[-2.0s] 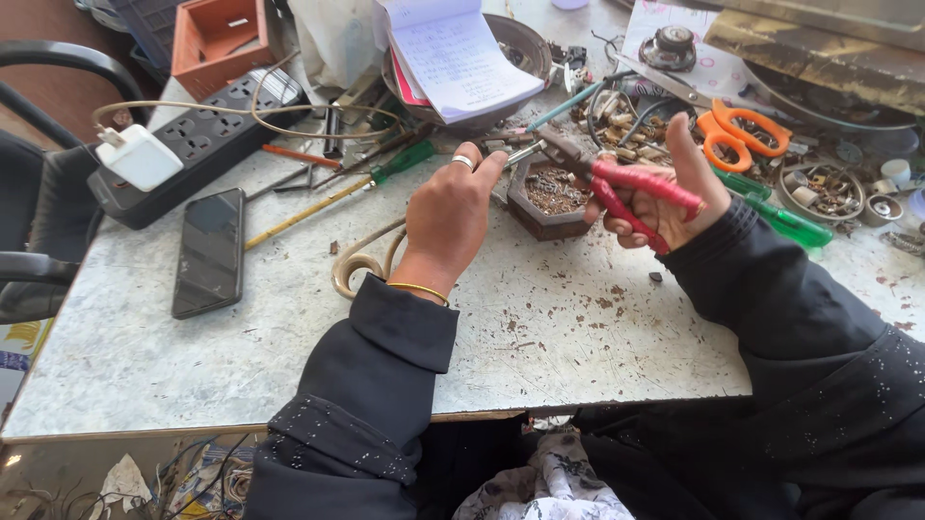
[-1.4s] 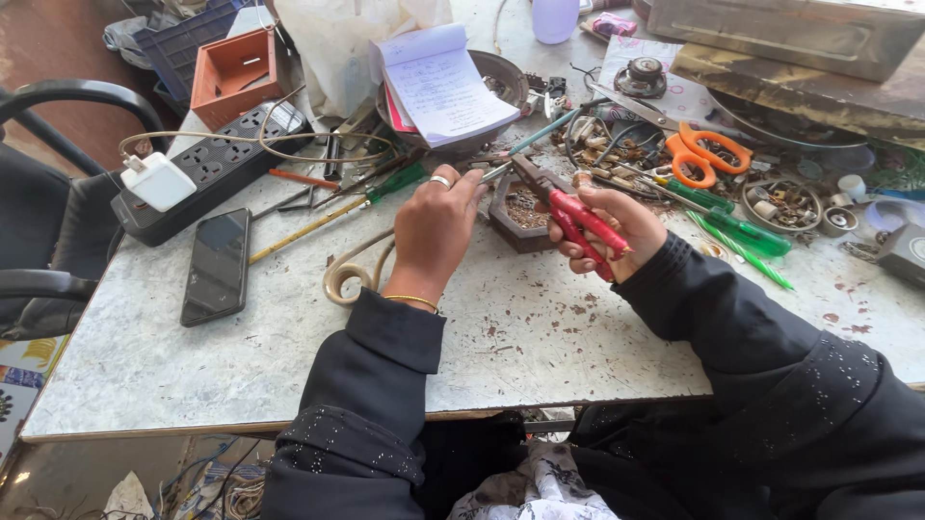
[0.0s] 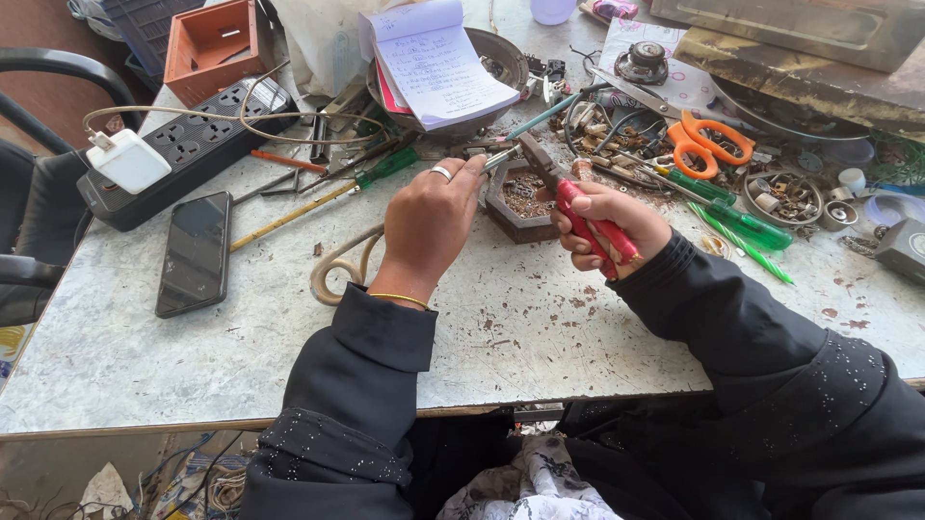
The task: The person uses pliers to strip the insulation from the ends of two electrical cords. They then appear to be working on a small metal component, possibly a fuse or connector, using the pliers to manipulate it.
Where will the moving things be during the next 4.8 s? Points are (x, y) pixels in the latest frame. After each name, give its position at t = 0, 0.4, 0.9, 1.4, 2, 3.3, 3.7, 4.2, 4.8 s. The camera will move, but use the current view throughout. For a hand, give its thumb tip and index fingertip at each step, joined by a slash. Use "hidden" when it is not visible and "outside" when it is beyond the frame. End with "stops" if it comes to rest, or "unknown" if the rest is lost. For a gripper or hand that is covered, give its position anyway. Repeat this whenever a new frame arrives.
red-handled pliers: (571, 198) (568, 214) (586, 212) (582, 214) (583, 212) (584, 222) (574, 236) (600, 183) (570, 227)
coiled immersion heating element: (387, 231) (381, 234) (376, 234) (379, 223) (388, 219) (338, 191) (329, 178) (332, 172) (324, 168)
left hand: (481, 181)/(481, 156) (497, 185)/(488, 166) (498, 220)/(498, 211) (489, 212)/(500, 196) (492, 212)/(501, 197) (356, 146)/(367, 115) (329, 135)/(356, 126) (354, 137)/(389, 136) (338, 128)/(356, 122)
right hand: (578, 197)/(542, 197) (572, 230)/(545, 207) (598, 221)/(577, 190) (595, 225)/(576, 192) (593, 222)/(574, 187) (580, 250)/(553, 227) (574, 243)/(559, 209) (587, 215)/(585, 182) (586, 244)/(560, 207)

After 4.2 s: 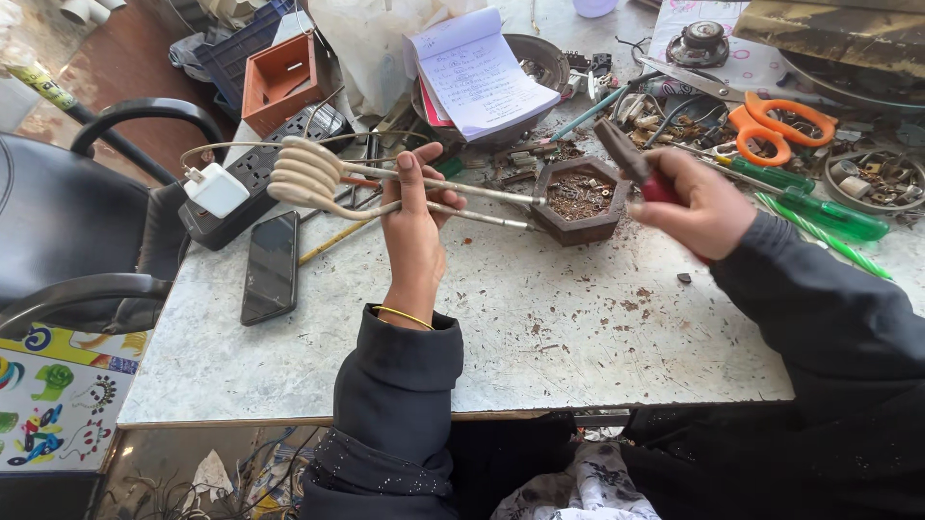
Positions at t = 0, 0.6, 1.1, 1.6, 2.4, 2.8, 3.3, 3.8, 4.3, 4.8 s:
red-handled pliers: (650, 181) (623, 227) (633, 212) (673, 159) (686, 141) (682, 140) (678, 150) (679, 154) (647, 214) (647, 217)
left hand: (404, 156)/(437, 152) (390, 149)/(407, 141) (393, 157)/(414, 144) (376, 159)/(399, 161) (391, 155)/(413, 151) (396, 156)/(417, 153) (407, 155)/(427, 152) (396, 154)/(420, 150) (379, 156)/(407, 144) (397, 158)/(424, 148)
right hand: (637, 214)/(636, 180) (640, 244)/(612, 206) (629, 227)/(623, 205) (669, 189)/(668, 163) (663, 171)/(685, 125) (659, 169)/(659, 147) (651, 174)/(658, 160) (658, 163)/(642, 134) (624, 231)/(624, 214) (618, 235)/(619, 215)

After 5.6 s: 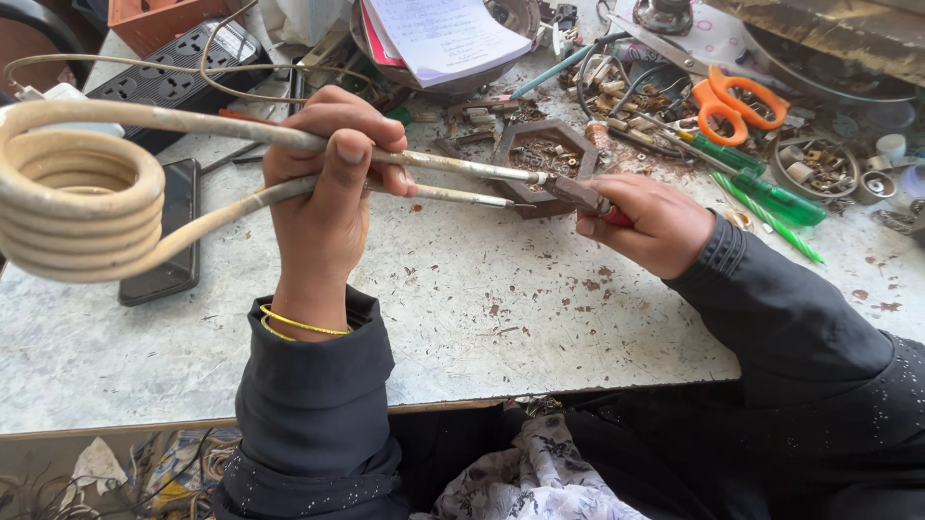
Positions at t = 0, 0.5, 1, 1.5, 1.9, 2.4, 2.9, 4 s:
red-handled pliers: (611, 212) (616, 216) (620, 224) (621, 222) (623, 216) (623, 173) (641, 161) (637, 175)
coiled immersion heating element: (269, 159) (262, 161) (267, 152) (269, 158) (281, 146) (315, 145) (352, 156) (372, 181)
left hand: (348, 141)/(387, 141) (342, 142)/(394, 153) (345, 131)/(394, 146) (362, 140)/(407, 156) (360, 119)/(412, 133) (375, 108)/(428, 121) (426, 133)/(458, 130) (457, 162)/(476, 155)
right hand: (579, 232)/(575, 198) (587, 242)/(565, 221) (600, 254)/(565, 202) (602, 251)/(564, 208) (589, 238)/(579, 207) (631, 184)/(603, 144) (634, 174)/(642, 139) (633, 178)/(631, 171)

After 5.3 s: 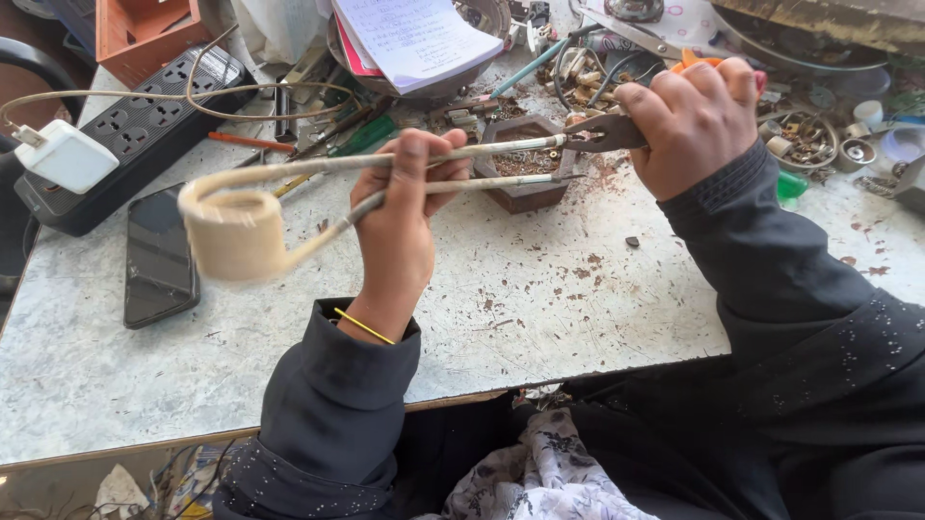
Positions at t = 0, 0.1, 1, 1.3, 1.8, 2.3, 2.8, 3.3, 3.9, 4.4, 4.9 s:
red-handled pliers: (640, 131) (639, 131) (645, 131) (642, 122) (645, 137) (635, 157) (680, 157) (691, 94) (598, 140) (599, 141) (590, 145)
coiled immersion heating element: (361, 182) (376, 175) (368, 181) (383, 176) (372, 173) (379, 167) (383, 161) stops
left hand: (404, 142)/(438, 148) (391, 142)/(425, 151) (401, 141)/(435, 147) (393, 139)/(427, 145) (401, 138)/(431, 137) (405, 132)/(432, 137) (398, 128)/(427, 141) (398, 124)/(427, 139) (394, 124)/(423, 133) (395, 123)/(426, 131) (427, 131)/(437, 116)
right hand: (642, 125)/(626, 97) (648, 111)/(625, 89) (640, 119)/(632, 106) (627, 122)/(625, 101) (614, 132)/(603, 111) (641, 191)/(626, 156) (677, 192)/(703, 157) (701, 107)/(695, 83) (616, 166)/(609, 132) (624, 168)/(629, 153) (616, 173)/(626, 160)

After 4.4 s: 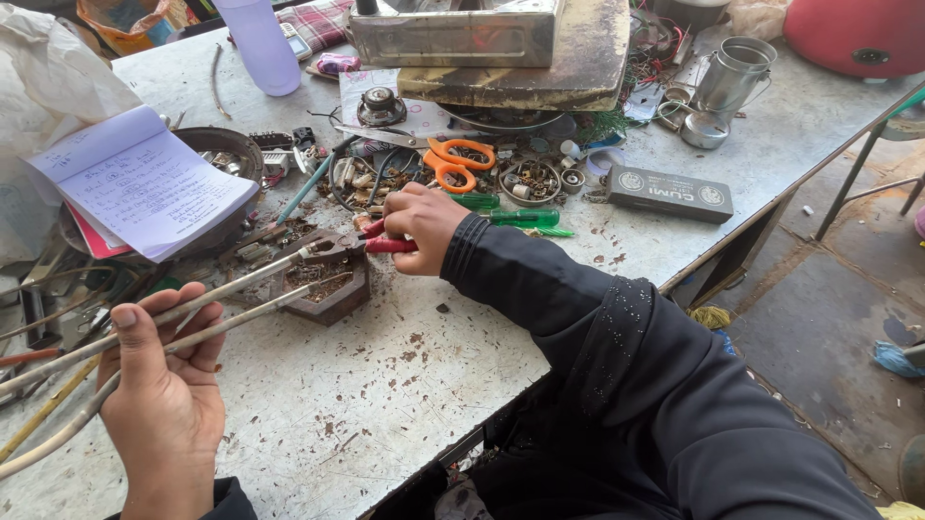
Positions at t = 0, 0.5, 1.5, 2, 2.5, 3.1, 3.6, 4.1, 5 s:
red-handled pliers: (369, 241) (365, 246) (367, 251) (364, 256) (364, 251) (372, 244) (368, 254) (374, 266) (353, 261)
coiled immersion heating element: (110, 358) (112, 356) (90, 359) (51, 375) outside (22, 369) (28, 380) (14, 377) (54, 368)
left hand: (119, 313)/(170, 302) (162, 308)/(174, 287) (164, 314)/(155, 293) (140, 321)/(132, 300) (73, 330)/(58, 304) (100, 316)/(91, 292) (116, 325)/(103, 300) (107, 320)/(109, 298) (91, 327)/(117, 317)
right hand: (399, 256)/(399, 242) (397, 262)/(402, 247) (394, 273)/(392, 256) (385, 282)/(378, 252) (388, 272)/(385, 262) (401, 266)/(400, 257) (399, 276)/(396, 266) (401, 285)/(355, 255) (368, 247)/(364, 239)

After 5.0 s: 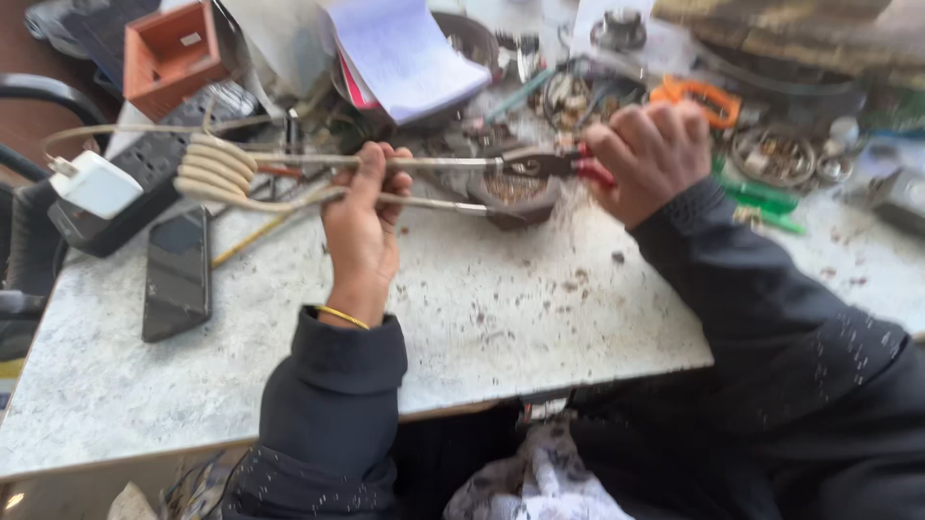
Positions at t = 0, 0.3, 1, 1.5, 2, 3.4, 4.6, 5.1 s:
red-handled pliers: (581, 165) (616, 150) (660, 140) (660, 140) (660, 140) (660, 140) (628, 132) (623, 142)
coiled immersion heating element: (338, 176) (303, 177) (356, 158) (351, 166) (357, 168) (345, 171) stops
left hand: (368, 153)/(382, 153) (331, 150)/(338, 137) (401, 138)/(408, 128) (410, 150)/(416, 137) (403, 152)/(413, 146) (379, 149)/(392, 140) (382, 148)/(395, 139) (376, 146)/(386, 136)
right hand: (590, 159)/(594, 148) (625, 175)/(622, 137) (578, 152)/(560, 140) (536, 172)/(532, 159) (536, 178)/(538, 164) (534, 170)/(532, 156) (606, 149)/(604, 136) (639, 138)/(624, 126)

